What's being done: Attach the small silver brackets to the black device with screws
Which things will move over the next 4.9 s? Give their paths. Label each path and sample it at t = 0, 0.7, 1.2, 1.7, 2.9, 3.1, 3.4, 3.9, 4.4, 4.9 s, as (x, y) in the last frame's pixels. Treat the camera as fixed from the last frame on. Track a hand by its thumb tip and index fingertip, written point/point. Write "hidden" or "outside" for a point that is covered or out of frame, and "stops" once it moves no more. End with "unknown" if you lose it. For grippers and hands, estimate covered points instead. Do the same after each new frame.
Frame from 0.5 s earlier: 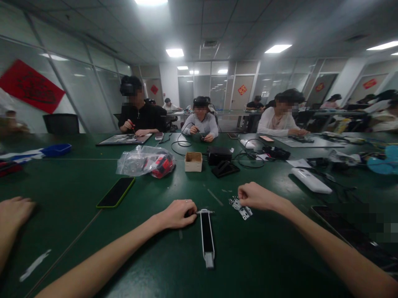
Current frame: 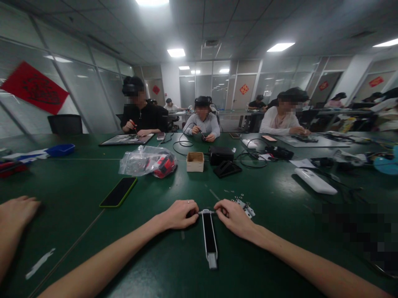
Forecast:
right hand: (218, 211)/(214, 211) (217, 212)/(214, 211) (217, 213)/(214, 212) (216, 213)/(212, 212) (213, 214)/(212, 213) (214, 215)/(212, 213) (213, 214)/(212, 214) (213, 213)/(212, 214) (223, 208)/(221, 208) (243, 196)/(242, 199)

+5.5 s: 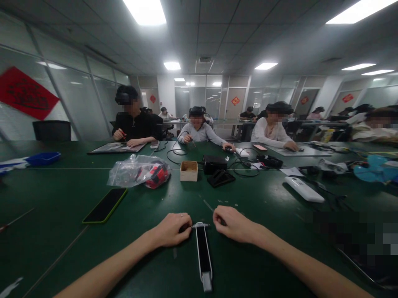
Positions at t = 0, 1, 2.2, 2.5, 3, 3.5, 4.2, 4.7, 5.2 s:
right hand: (218, 223)/(218, 225) (211, 225)/(209, 228) (209, 229)/(207, 228) (209, 229)/(207, 228) (209, 230)/(206, 227) (208, 230)/(206, 228) (223, 216)/(217, 210) (245, 222)/(240, 219) (244, 225)/(239, 222)

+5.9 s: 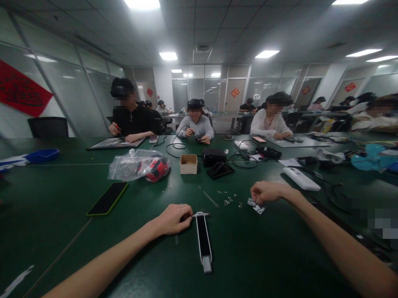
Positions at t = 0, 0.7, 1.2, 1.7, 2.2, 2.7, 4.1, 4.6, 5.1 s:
left hand: (190, 219)/(191, 219) (190, 219)/(191, 220) (190, 219)/(191, 219) (189, 220)/(190, 219) (198, 219)/(196, 209) (201, 214)/(203, 210) (189, 216)/(190, 215) (190, 219)/(193, 217) (192, 219)/(193, 216)
right hand: (262, 203)/(257, 203) (247, 205)/(242, 204) (247, 208)/(244, 210) (243, 213)/(243, 214) (217, 214)/(216, 214) (200, 212)/(204, 209) (211, 215)/(209, 217) stops

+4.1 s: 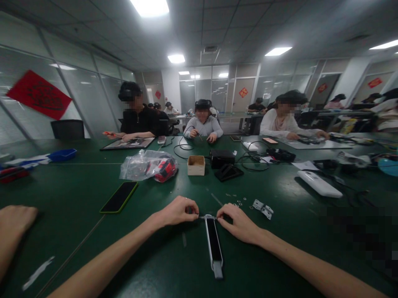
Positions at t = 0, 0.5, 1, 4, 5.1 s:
right hand: (220, 219)/(218, 220) (220, 219)/(218, 221) (220, 219)/(218, 221) (245, 202)/(244, 204) (246, 208)/(245, 208)

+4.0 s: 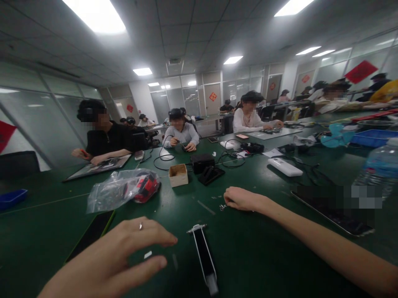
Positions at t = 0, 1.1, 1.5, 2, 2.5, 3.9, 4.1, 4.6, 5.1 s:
right hand: (229, 203)/(229, 205) (232, 208)/(231, 209) (208, 219)/(205, 220) (207, 226)/(205, 224) (209, 228)/(207, 226) (207, 228)/(205, 227) (207, 230)/(204, 227) (203, 231)/(201, 229) (202, 231)/(201, 231)

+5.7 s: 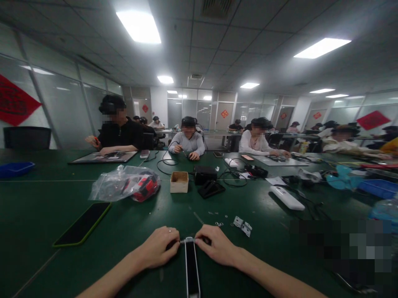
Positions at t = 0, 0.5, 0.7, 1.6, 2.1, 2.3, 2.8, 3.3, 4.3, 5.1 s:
left hand: (178, 243)/(176, 248) (179, 243)/(177, 248) (179, 242)/(177, 248) (178, 244)/(176, 249) (177, 245)/(176, 247) (178, 241)/(175, 242) (191, 247)/(190, 243) (185, 239)/(186, 237) (178, 248)/(179, 246) (179, 247)/(180, 245)
right hand: (196, 240)/(195, 242) (216, 214)/(214, 215) (227, 214)/(226, 215) (226, 229)/(229, 233) (218, 226)/(214, 226) (204, 233)/(200, 229) (193, 242)/(193, 239) (195, 236)/(194, 233) (202, 239)/(201, 242) (202, 240)/(200, 244)

